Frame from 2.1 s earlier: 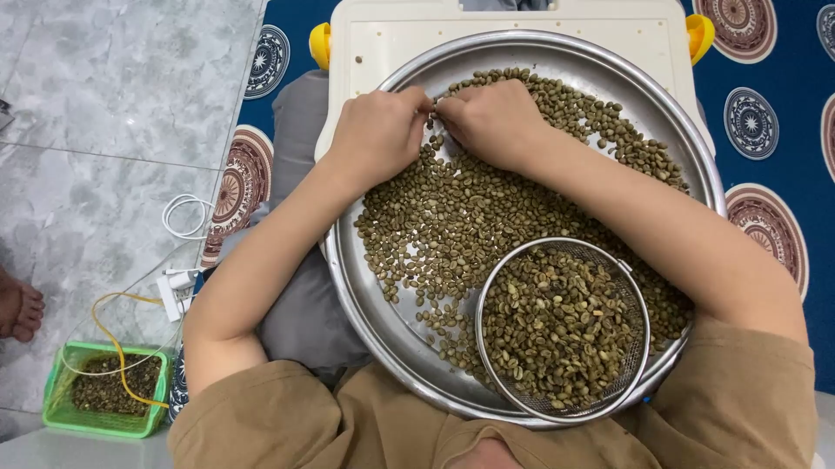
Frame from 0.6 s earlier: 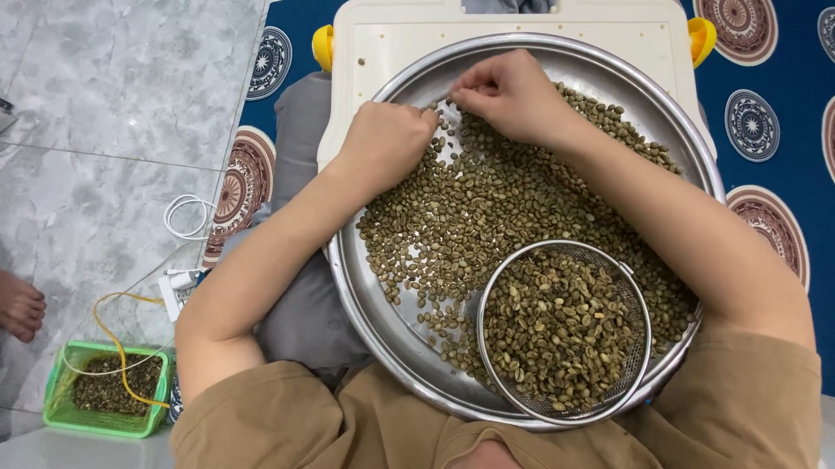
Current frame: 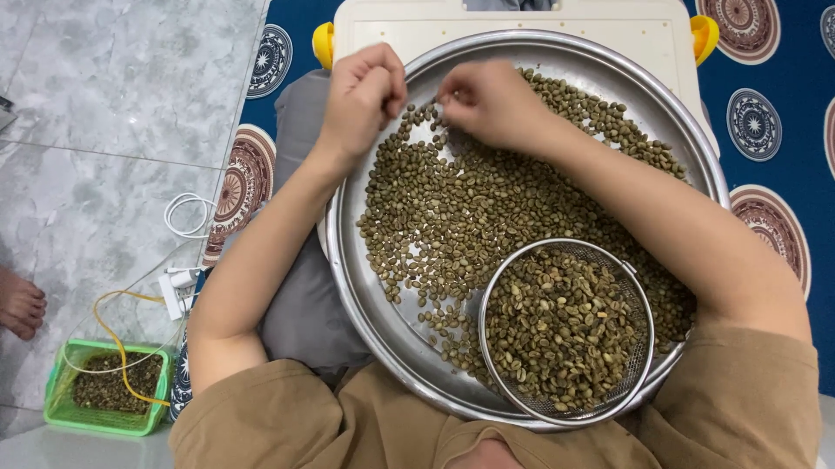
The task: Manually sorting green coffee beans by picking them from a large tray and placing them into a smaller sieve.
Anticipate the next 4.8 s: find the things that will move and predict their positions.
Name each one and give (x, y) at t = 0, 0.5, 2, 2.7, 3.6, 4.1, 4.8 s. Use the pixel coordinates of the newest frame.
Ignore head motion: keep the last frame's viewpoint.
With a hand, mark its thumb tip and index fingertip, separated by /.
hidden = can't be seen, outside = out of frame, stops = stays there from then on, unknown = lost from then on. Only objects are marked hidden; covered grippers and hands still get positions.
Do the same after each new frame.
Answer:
left hand: (389, 83)/(400, 92) (447, 141)/(445, 141) (383, 85)/(396, 91) (411, 139)/(411, 131) (401, 151)/(393, 151) (402, 144)/(397, 145) (476, 187)/(477, 175)
right hand: (450, 108)/(445, 105) (497, 103)/(483, 104) (464, 90)/(463, 92) (577, 305)/(559, 331) (453, 135)/(440, 126) (447, 139)/(442, 130) (618, 288)/(588, 280)

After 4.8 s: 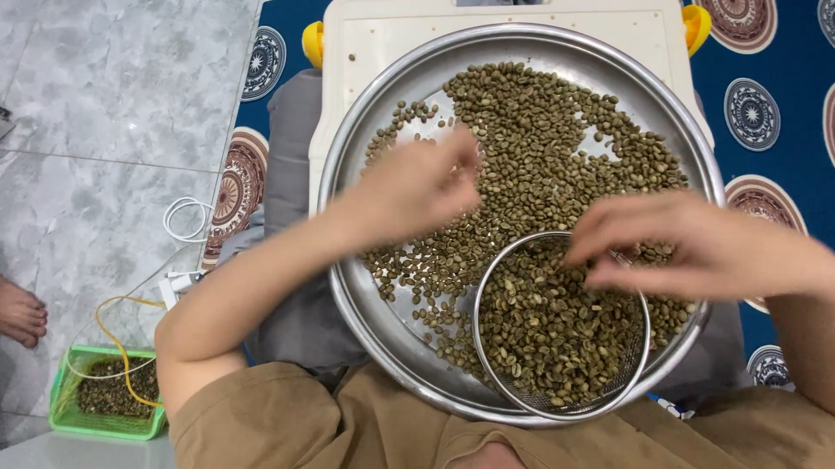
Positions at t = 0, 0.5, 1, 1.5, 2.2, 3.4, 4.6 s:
small handful of green coffee beans: hidden hidden hidden hidden hidden (521, 135) (529, 108)
left hand: (464, 183)/(464, 171) (568, 372)/(598, 369) (490, 92)/(497, 88) (468, 113)/(473, 106) (486, 146)/(486, 151) (480, 120)/(478, 120) (469, 142)/(461, 147)
right hand: (607, 280)/(577, 273) (502, 110)/(494, 99) (509, 108)/(506, 96) (513, 122)/(505, 111) (512, 94)/(513, 100) (512, 100)/(500, 130) (522, 83)/(516, 94)

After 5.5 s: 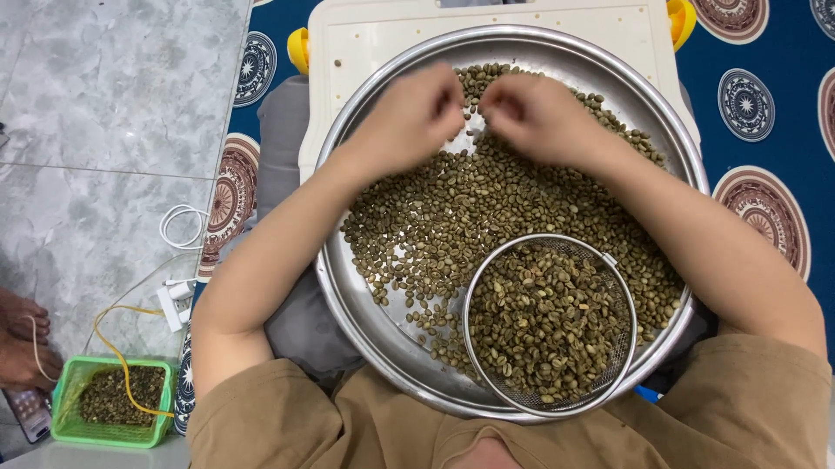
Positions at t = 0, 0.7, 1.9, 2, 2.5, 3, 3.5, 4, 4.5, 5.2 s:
left hand: (451, 113)/(452, 109) (416, 108)/(425, 102) (428, 115)/(436, 111) (431, 120)/(434, 115) (437, 115)/(439, 111) (451, 118)/(441, 114) (430, 92)/(433, 113) (429, 117)/(437, 117) (441, 120)/(438, 107) (434, 91)/(438, 97)
right hand: (497, 119)/(486, 114) (476, 143)/(465, 138) (484, 110)/(466, 110) (475, 115)/(461, 113) (465, 115)/(463, 108) (470, 117)/(466, 114) (482, 89)/(468, 81) (493, 51)/(487, 59) (478, 85)/(471, 77) (486, 90)/(470, 84)

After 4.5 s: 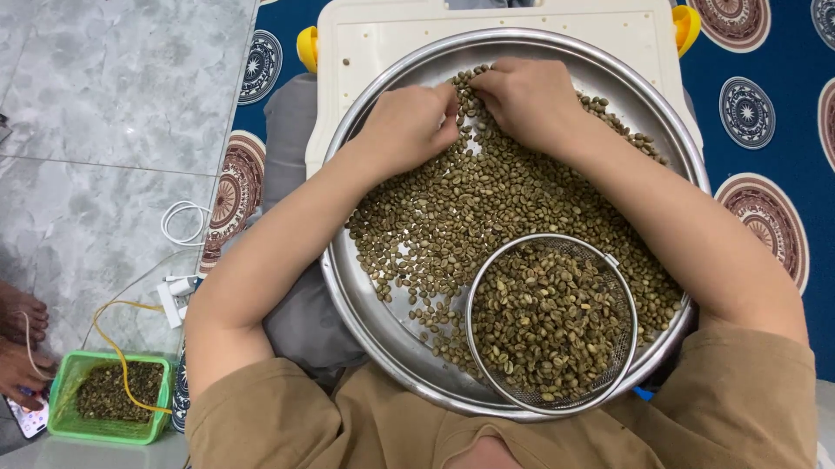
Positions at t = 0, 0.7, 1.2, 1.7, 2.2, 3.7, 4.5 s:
left hand: (447, 123)/(444, 110) (441, 94)/(445, 100) (441, 96)/(460, 90) (444, 105)/(439, 100) (444, 98)/(449, 93) (454, 106)/(447, 96) (454, 119)/(462, 124)
right hand: (485, 90)/(478, 82) (492, 95)/(477, 89) (488, 84)/(479, 86) (481, 104)/(472, 101) (482, 105)/(478, 104) (545, 88)/(538, 71) (539, 98)/(530, 91)

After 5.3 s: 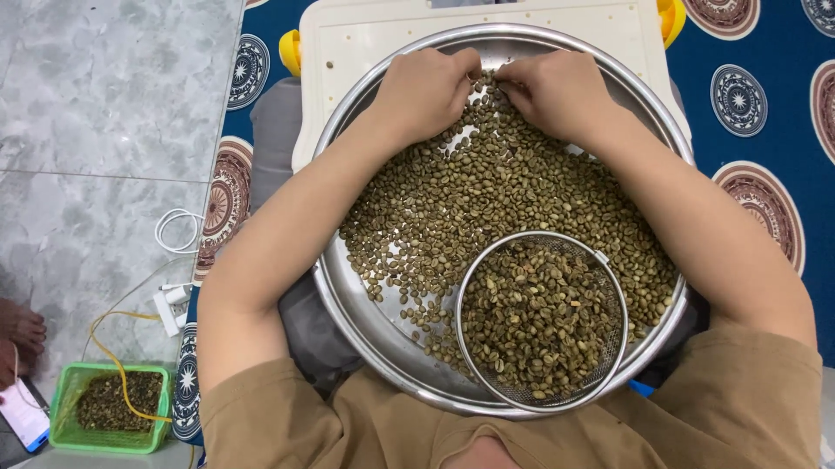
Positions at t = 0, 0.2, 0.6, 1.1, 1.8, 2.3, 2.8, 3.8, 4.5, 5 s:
small handful of green coffee beans: hidden hidden (556, 54) (550, 61) (542, 70) (544, 70) (546, 71) hidden (564, 63) hidden
left hand: (461, 77)/(468, 71) (458, 79)/(466, 75) (465, 81)/(477, 75) (466, 86)/(460, 82) (458, 48)/(465, 60) (463, 81)/(476, 74) (471, 85)/(480, 79) (455, 35)/(459, 51) (466, 90)/(486, 81) (455, 88)/(463, 82)
right hand: (516, 87)/(504, 78) (509, 86)/(510, 78) (562, 27)/(550, 28) (508, 84)/(492, 69) (530, 47)/(515, 55) (506, 90)/(504, 80) (538, 55)/(525, 59) (518, 101)/(511, 98) (558, 39)/(542, 42) (512, 95)/(507, 86)

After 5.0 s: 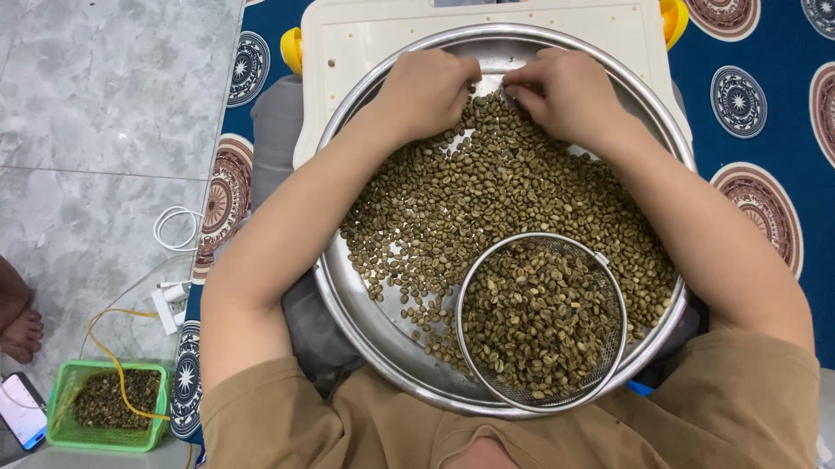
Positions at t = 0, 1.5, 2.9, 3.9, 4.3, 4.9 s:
small handful of green coffee beans: hidden (551, 68) (551, 75) (577, 79) hidden hidden
left hand: (458, 85)/(466, 79) (457, 108)/(474, 114) (494, 104)/(503, 102) (448, 51)/(455, 66) (489, 110)/(494, 128) (481, 106)/(480, 119)
right hand: (515, 94)/(510, 84) (540, 47)/(532, 56) (526, 85)/(527, 85) (565, 60)/(557, 64) (531, 158)/(513, 148) (536, 147)/(524, 142)

